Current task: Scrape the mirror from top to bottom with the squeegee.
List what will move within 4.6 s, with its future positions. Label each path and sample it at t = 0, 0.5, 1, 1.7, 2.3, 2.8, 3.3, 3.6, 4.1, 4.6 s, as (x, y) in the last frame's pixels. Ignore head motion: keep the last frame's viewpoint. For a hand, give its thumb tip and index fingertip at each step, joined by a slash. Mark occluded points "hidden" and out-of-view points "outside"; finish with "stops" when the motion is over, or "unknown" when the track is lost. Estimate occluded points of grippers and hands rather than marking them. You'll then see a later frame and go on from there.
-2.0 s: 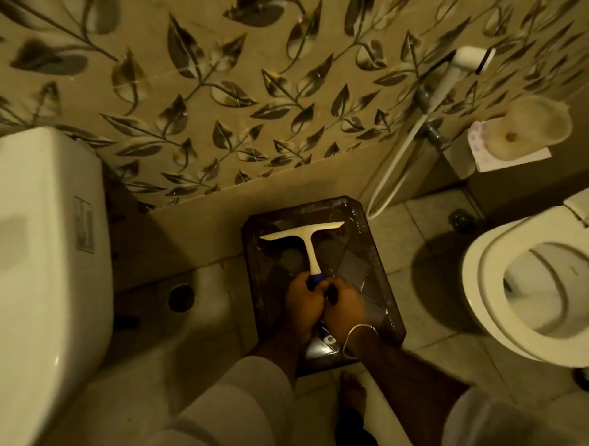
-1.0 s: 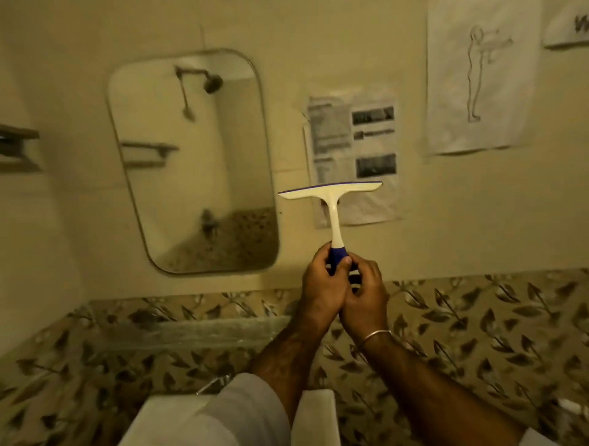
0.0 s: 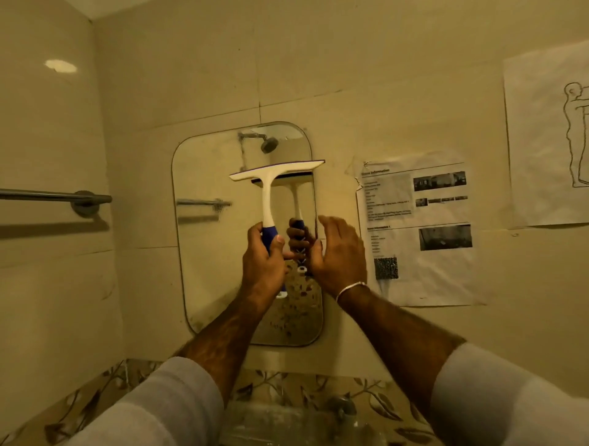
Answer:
white squeegee with blue handle: (267, 208) (240, 206) (201, 191) (168, 163) (171, 165) (174, 178) (176, 197) (177, 215) (180, 240) (180, 265)
left hand: (279, 233)/(268, 221) (248, 231)/(239, 220) (210, 212)/(200, 206) (175, 179)/(166, 178) (180, 181)/(171, 181) (184, 195)/(174, 194) (186, 216)/(175, 214) (187, 234)/(177, 233) (190, 259)/(182, 259) (190, 287)/(181, 285)
right hand: (316, 241)/(320, 218) (320, 219)/(325, 190) stops

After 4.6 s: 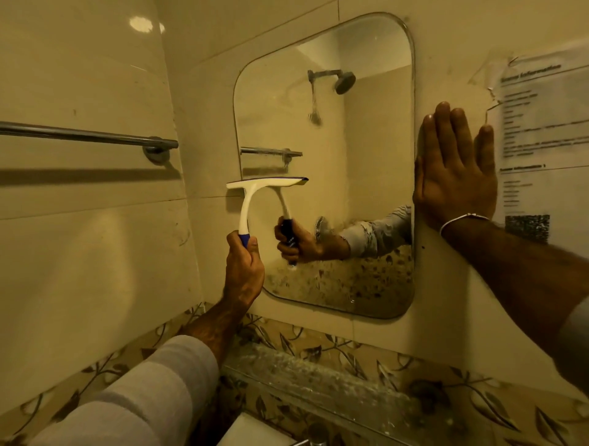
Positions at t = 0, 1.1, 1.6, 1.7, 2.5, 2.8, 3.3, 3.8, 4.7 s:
white squeegee with blue handle: (244, 215) (252, 297) (253, 320) (254, 325) (245, 281) (243, 177) (257, 75) (270, 100) (272, 205)
left hand: (255, 239)/(247, 236) (258, 319)/(251, 317) (259, 343)/(253, 338) (259, 349)/(253, 345) (249, 304)/(248, 300) (251, 201)/(249, 201) (270, 101)/(260, 103) (282, 125)/(271, 126) (284, 229)/(274, 226)

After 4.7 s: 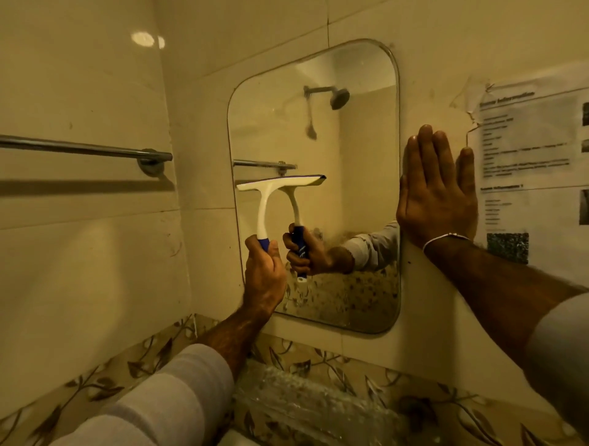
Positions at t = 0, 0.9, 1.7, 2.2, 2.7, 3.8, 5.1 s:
white squeegee with blue handle: (262, 218) (266, 316) (268, 336) (267, 341) (267, 347) (259, 330) (306, 129)
left hand: (274, 242)/(264, 239) (274, 342)/(267, 339) (275, 364)/(268, 358) (273, 369)/(265, 361) (272, 374)/(263, 367) (262, 357)/(258, 353) (320, 152)/(305, 153)
right hand: (407, 176)/(421, 134) (406, 175)/(421, 133) (407, 174)/(421, 133) (406, 175)/(421, 133) (406, 175)/(421, 133) (410, 174)/(422, 130) (406, 204)/(414, 164)

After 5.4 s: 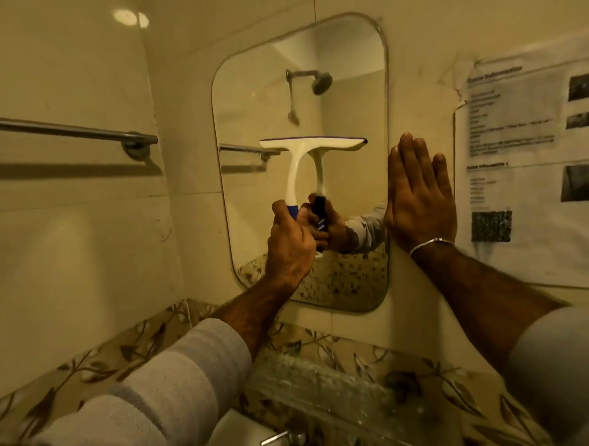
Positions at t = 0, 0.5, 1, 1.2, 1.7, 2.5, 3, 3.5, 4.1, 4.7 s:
white squeegee with blue handle: (292, 182) (298, 311) (301, 352) (294, 329) (287, 83) (317, 172) (314, 261) (320, 331) (310, 346) (262, 196)
left hand: (305, 208)/(292, 206) (306, 337)/(296, 333) (309, 381)/(296, 373) (302, 360)/(294, 355) (305, 109)/(293, 113) (332, 198)/(316, 196) (327, 289)/(312, 287) (331, 362)/(318, 357) (321, 378)/(309, 368) (272, 220)/(266, 219)
right hand: (398, 186)/(401, 143) (403, 185)/(401, 142) (402, 184)/(400, 140) (404, 188)/(402, 138) (391, 188)/(401, 146) (396, 186)/(401, 143) (409, 184)/(407, 144) (410, 183)/(405, 143) (404, 187)/(404, 145) (406, 186)/(405, 142)

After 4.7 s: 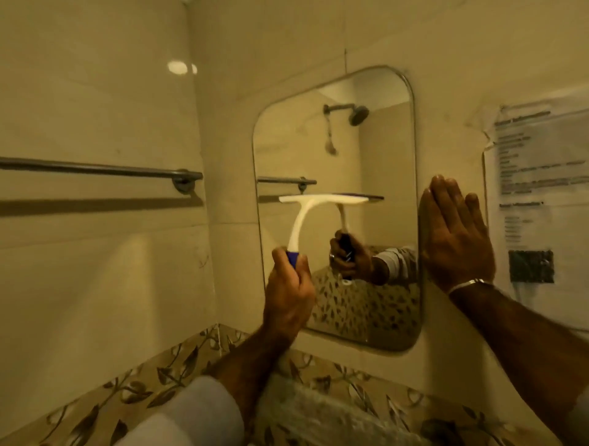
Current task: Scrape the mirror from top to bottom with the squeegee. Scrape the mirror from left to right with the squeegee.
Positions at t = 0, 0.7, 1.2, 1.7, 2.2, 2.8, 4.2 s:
white squeegee with blue handle: (295, 232) (236, 140) (302, 89) (360, 113) (340, 127) (277, 146) (221, 158)
left hand: (305, 254)/(299, 253) (245, 150)/(243, 158) (290, 117)/(288, 109) (330, 128)/(339, 114) (316, 145)/(324, 136) (257, 161)/(262, 159) (202, 168)/(202, 163)

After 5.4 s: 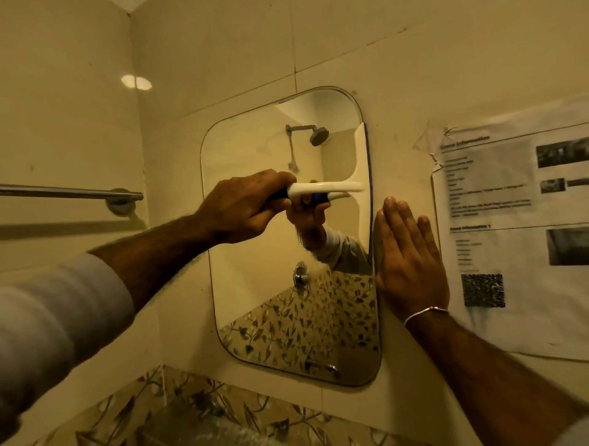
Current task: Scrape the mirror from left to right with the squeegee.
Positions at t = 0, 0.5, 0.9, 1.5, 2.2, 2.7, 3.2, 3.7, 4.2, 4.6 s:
white squeegee with blue handle: (318, 188) (317, 192) (315, 196) (277, 202) (213, 209) (188, 214) (159, 225) (172, 214) (319, 246) (314, 255)
left hand: (286, 202)/(292, 187) (286, 209)/(293, 191) (285, 212)/(289, 195) (251, 218)/(256, 203) (190, 224)/(196, 219) (162, 229)/(166, 218) (132, 238)/(136, 229) (148, 230)/(151, 224) (290, 263)/(298, 244) (284, 269)/(293, 249)
right hand: (382, 253)/(385, 209) (386, 251)/(386, 208) (388, 251)/(385, 207) (388, 252)/(385, 207) (383, 249)/(385, 207) (384, 250)/(385, 206) (382, 253)/(387, 206) (383, 249)/(386, 207) (372, 246)/(385, 206) (376, 245)/(386, 206)

